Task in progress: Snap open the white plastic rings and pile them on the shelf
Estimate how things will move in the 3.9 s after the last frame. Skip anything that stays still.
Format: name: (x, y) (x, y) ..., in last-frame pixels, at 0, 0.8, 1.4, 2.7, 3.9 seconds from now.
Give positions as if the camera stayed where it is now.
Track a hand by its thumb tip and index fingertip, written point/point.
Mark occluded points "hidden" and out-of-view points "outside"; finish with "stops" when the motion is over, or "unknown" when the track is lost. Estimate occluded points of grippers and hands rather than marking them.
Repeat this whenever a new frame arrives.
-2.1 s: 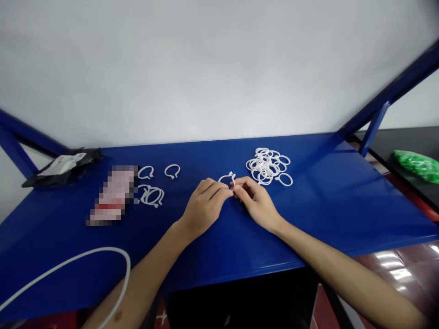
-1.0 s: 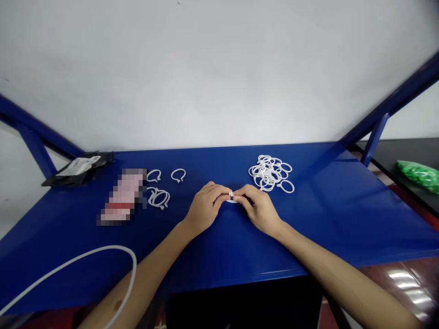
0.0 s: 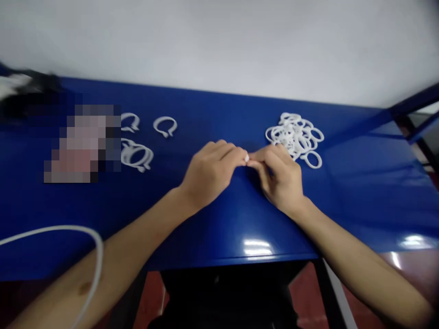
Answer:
white plastic snap ring: (246, 159) (327, 126) hidden hidden hidden
white plastic snap ring: (165, 126) (168, 126) (224, 154) (242, 173) hidden
left hand: (242, 157)/(241, 163) (182, 130)/(171, 116) (223, 156)/(225, 159) (237, 166)/(239, 173) (167, 131)/(174, 130)
right hand: (247, 161)/(242, 164) (321, 128)/(316, 130) (270, 151)/(265, 147) (244, 171)/(241, 177) (257, 156)/(251, 155)

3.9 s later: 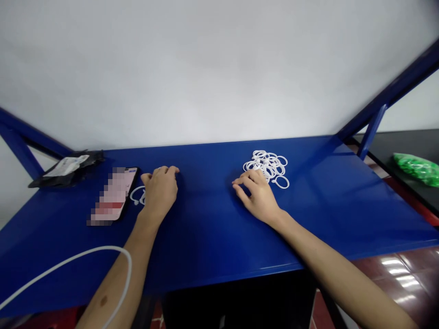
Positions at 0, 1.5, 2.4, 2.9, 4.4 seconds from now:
white plastic snap ring: (156, 197) (156, 197) (156, 197) hidden (222, 186)
white plastic snap ring: (152, 195) (152, 195) (152, 195) hidden (219, 185)
left hand: (174, 175)/(179, 173) (222, 190)/(223, 192) (220, 194)/(223, 200) (182, 187)/(184, 177) (217, 190)/(216, 190)
right hand: (236, 185)/(233, 185) (232, 189)/(229, 187) (232, 197)/(229, 203) (262, 177)/(262, 177) (226, 191)/(222, 183)

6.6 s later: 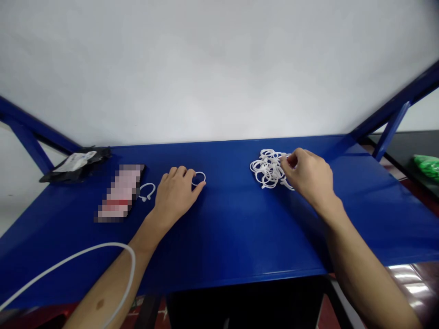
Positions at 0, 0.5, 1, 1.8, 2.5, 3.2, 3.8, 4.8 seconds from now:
white plastic snap ring: (198, 178) (203, 174) (228, 185) (227, 195) (229, 203) hidden hidden hidden
white plastic snap ring: (147, 191) (147, 191) (147, 191) (147, 191) (147, 191) (180, 186) (208, 182) (228, 199)
left hand: (204, 181)/(195, 177) (207, 182)/(204, 183) (221, 194)/(223, 190) (223, 194)/(222, 191) (227, 200)/(228, 204) (188, 175)/(182, 169) (209, 188)/(208, 189) (222, 197)/(222, 209)
right hand: (283, 159)/(288, 164) (289, 151)/(290, 160) (237, 188)/(232, 188) (233, 199)/(228, 195) (233, 205)/(231, 208) (279, 156)/(275, 156) (232, 203)/(228, 200) (233, 200)/(229, 205)

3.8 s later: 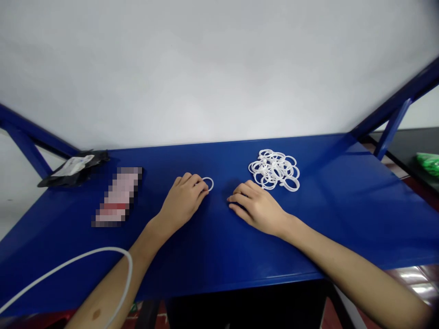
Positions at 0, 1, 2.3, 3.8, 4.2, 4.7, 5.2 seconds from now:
white plastic snap ring: (206, 185) (226, 201) (227, 201) hidden hidden hidden hidden
left hand: (208, 190)/(207, 191) (220, 200)/(221, 211) (225, 200)/(226, 199) (221, 199)/(222, 186) stops
right hand: (230, 206)/(227, 203) (231, 202)/(228, 207) (234, 203)/(229, 201) (284, 155)/(281, 156) (227, 219)/(225, 202) (228, 223)/(224, 207) (228, 222)/(224, 207)

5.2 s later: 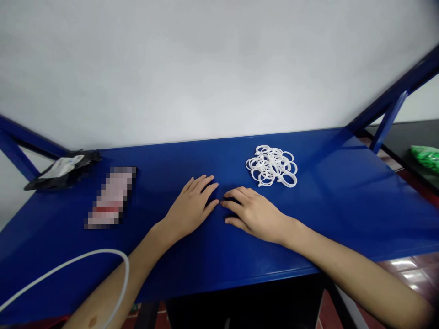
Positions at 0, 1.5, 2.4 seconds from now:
right hand: (225, 220)/(221, 205) (226, 219)/(221, 205) (253, 167)/(261, 151)

